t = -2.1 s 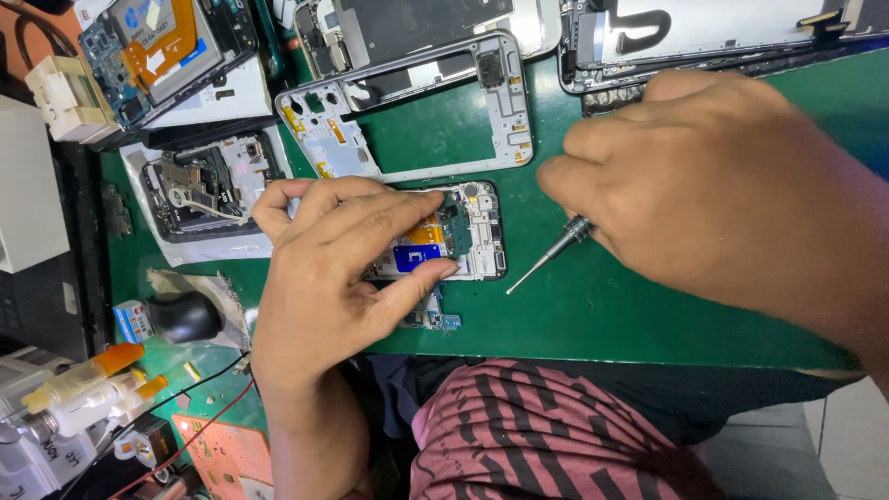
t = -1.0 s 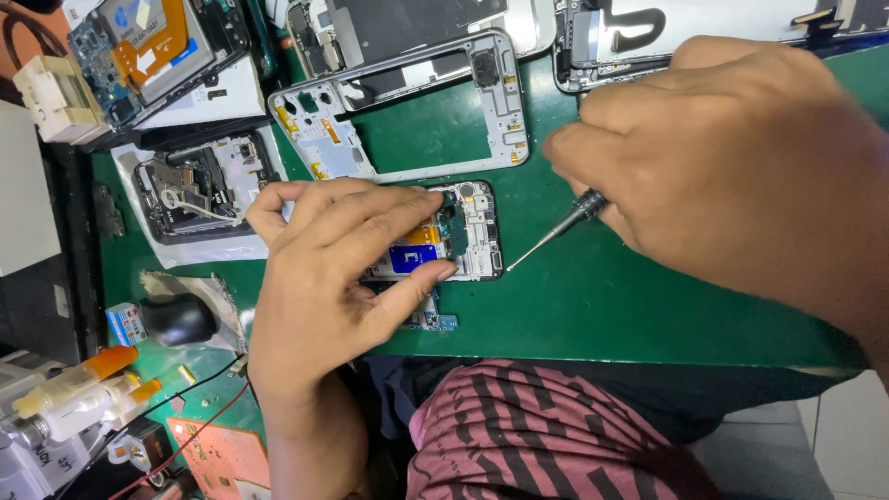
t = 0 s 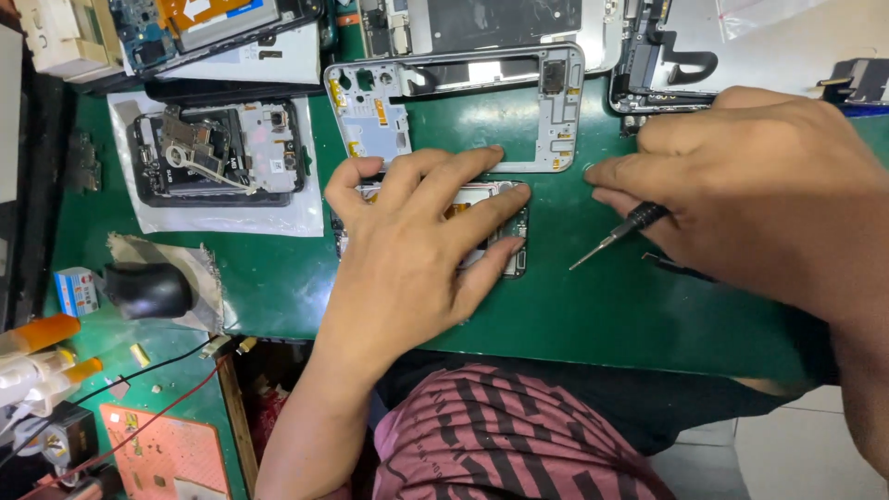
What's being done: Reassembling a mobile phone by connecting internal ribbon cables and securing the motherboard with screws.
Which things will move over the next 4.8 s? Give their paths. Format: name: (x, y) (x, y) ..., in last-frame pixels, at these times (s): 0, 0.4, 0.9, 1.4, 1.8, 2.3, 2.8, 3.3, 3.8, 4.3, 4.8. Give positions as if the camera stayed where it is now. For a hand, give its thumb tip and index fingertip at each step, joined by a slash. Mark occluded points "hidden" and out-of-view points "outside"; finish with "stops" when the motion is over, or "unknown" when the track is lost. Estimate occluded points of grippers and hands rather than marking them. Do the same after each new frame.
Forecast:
precision screwdriver with red cap: (646, 214) (611, 221) (678, 305) (708, 250) (641, 159) (640, 180) (649, 184) (630, 174) (637, 185) (627, 192) (624, 196)
tiny screw: hidden hidden hidden hidden hidden (466, 197) (470, 195) (467, 197) (460, 213) (455, 220) (482, 216)
left hand: (518, 236)/(521, 198) (503, 239)/(499, 226) (555, 261)/(569, 240) (536, 281)/(548, 263) (430, 208)/(450, 192) (445, 204)/(464, 191) (448, 202)/(471, 187) (449, 210)/(458, 197) (420, 220)/(452, 208) (428, 225)/(452, 222) (438, 239)/(451, 231)
right hand: (605, 185)/(604, 170) (592, 204)/(611, 205) (593, 236)/(613, 217) (594, 236)/(680, 174) (624, 188)/(670, 137) (626, 180)/(631, 185) (629, 186)/(639, 195) (633, 179)/(637, 161) (641, 187)/(647, 175) (628, 188)/(634, 191) (615, 199)/(627, 176)

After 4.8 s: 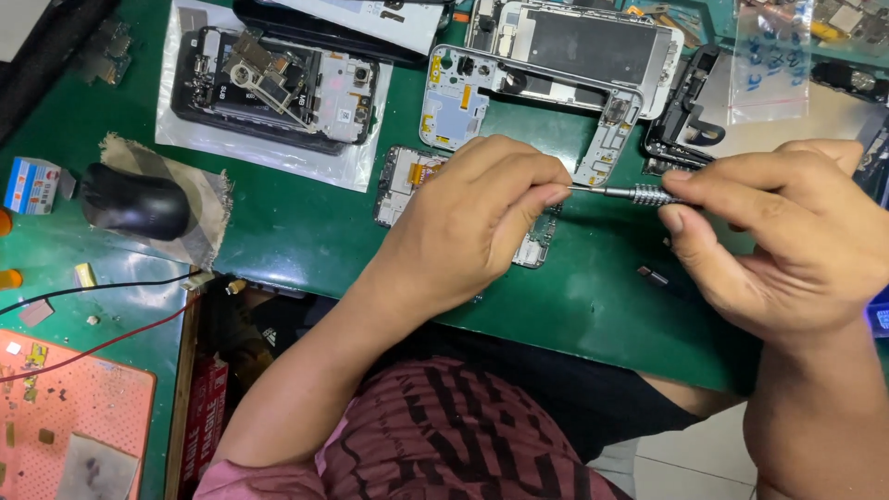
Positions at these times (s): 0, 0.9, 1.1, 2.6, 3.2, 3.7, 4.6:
precision screwdriver with red cap: (672, 197) (614, 219) (591, 207) (559, 206) (552, 208) (544, 208) (705, 210)
tiny screw: (571, 186) (541, 214) (521, 205) hidden hidden hidden hidden
left hand: (553, 188)/(560, 186) (546, 300)/(525, 230) (547, 299)/(521, 229) (504, 294)/(516, 239) (507, 297)/(518, 236) (515, 298)/(520, 236) (447, 263)/(445, 226)
right hand: (663, 199)/(680, 183) (631, 244)/(615, 214) (581, 257)/(581, 204) (576, 221)/(593, 193) (576, 226)/(608, 210) (583, 221)/(602, 217) (717, 223)/(737, 213)

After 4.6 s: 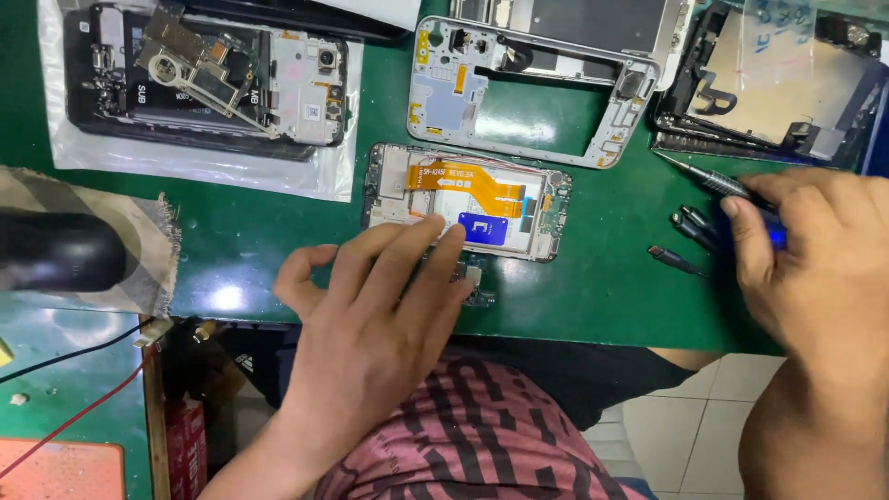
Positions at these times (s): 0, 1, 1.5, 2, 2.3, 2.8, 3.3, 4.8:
orange ribbon cable: (469, 182) (420, 172) (535, 230) (607, 182) (567, 194) (595, 221) (520, 205) (489, 200)
blue motherboard with metal shields: (474, 282) (474, 282) (474, 282) (453, 290) (468, 300) stops
left hand: (471, 281)/(466, 241) (451, 324)/(424, 278) (460, 330)/(423, 271) (473, 332)/(427, 294) (492, 340)/(458, 287) (529, 227)/(537, 204) (521, 181)/(528, 162) (508, 196)/(535, 188)
right hand: (731, 195)/(752, 183) (422, 210)/(406, 176) (521, 221)/(516, 209) (630, 140)/(616, 121) (569, 197)/(559, 147) (583, 216)/(575, 138) (578, 237)/(570, 132) (559, 255)/(557, 215)

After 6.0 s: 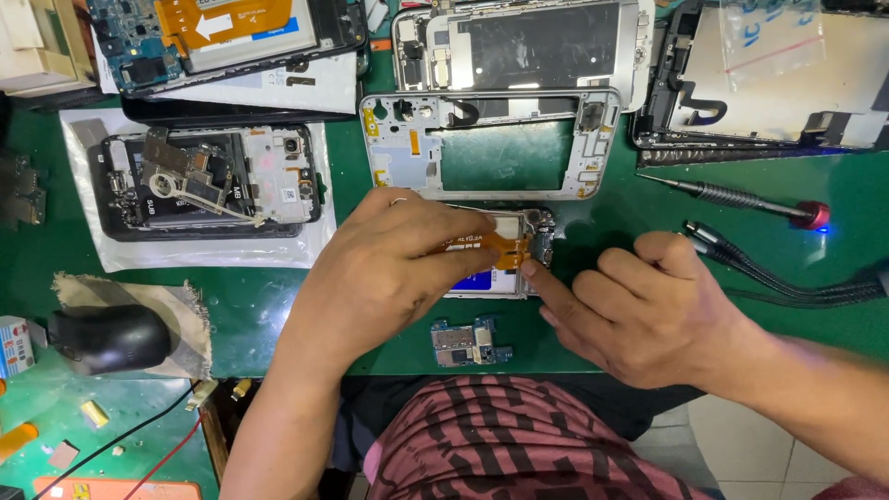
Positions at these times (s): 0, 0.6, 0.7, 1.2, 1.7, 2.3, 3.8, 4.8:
orange ribbon cable: (478, 244) (477, 243) (475, 243) (477, 242) (475, 243) (472, 246) (496, 303) (454, 272)
blue motherboard with metal shields: (468, 343) (468, 343) (468, 343) (468, 343) (468, 343) (468, 343) (468, 343) (566, 306)
left hand: (476, 258)/(498, 253) (480, 256)/(497, 248) (479, 255)/(496, 251) (481, 253)/(499, 249) (485, 256)/(502, 250) (489, 266)/(494, 250) (480, 329)/(491, 292) (447, 338)/(386, 253)
right hand: (544, 305)/(531, 265) (542, 302)/(530, 262) (542, 302)/(529, 262) (541, 301)/(530, 261) (546, 295)/(535, 263) (540, 282)/(527, 243) (508, 388)/(511, 362) (565, 352)/(584, 324)

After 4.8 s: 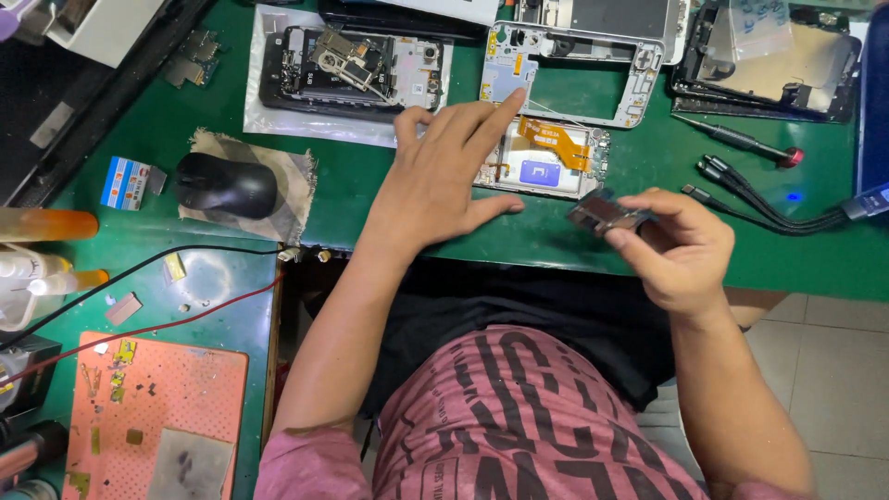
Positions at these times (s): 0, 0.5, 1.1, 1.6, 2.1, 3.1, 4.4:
blue motherboard with metal shields: (607, 214) (638, 191) (492, 189) (490, 143) (525, 129) (557, 149) (563, 144)
left hand: (522, 209)/(514, 96) (529, 199)/(496, 119) (490, 178)/(476, 127) (495, 146)/(476, 95) (526, 124)/(522, 86) (543, 136)/(554, 88) (552, 160)/(572, 111)
right hand: (611, 232)/(629, 204) (650, 201)/(666, 192) (557, 201)/(548, 153) (539, 140)/(538, 138) (562, 147)/(569, 134) (575, 152)/(592, 117) (574, 135)/(569, 129)

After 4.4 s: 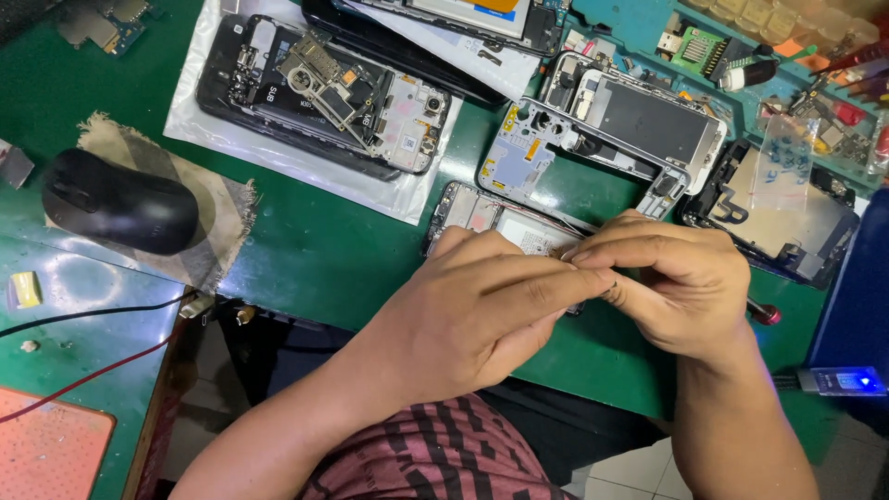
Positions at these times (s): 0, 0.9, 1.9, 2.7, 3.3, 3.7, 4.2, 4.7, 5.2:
orange ribbon cable: (564, 253) hidden (571, 261) (590, 267) (565, 249) (559, 250) (559, 250) (562, 261) (575, 313)
blue motherboard with metal shields: (569, 271) (561, 269) (577, 312) (546, 268) (504, 245) (496, 246) (495, 242) (498, 264) (555, 393)
black multi-head USB charging cable: (785, 381) (785, 381) (785, 381) (785, 381) (723, 333) (682, 300) (674, 307) (686, 329) (725, 365)
left hand: (559, 307)/(603, 276) (554, 292)/(610, 277) (539, 293)/(573, 283) (576, 278)/(567, 200) (533, 244)/(506, 184) (521, 246)/(490, 178) (519, 245)/(490, 171) (517, 266)/(490, 177) (560, 391)/(556, 390)
right hand: (589, 279)/(584, 263) (580, 285)/(591, 270) (603, 286)/(593, 273) (641, 259)/(651, 208) (696, 342)/(704, 338) (665, 298)/(660, 295) (660, 297)/(655, 295) (655, 321)/(659, 317) (573, 399)/(593, 377)

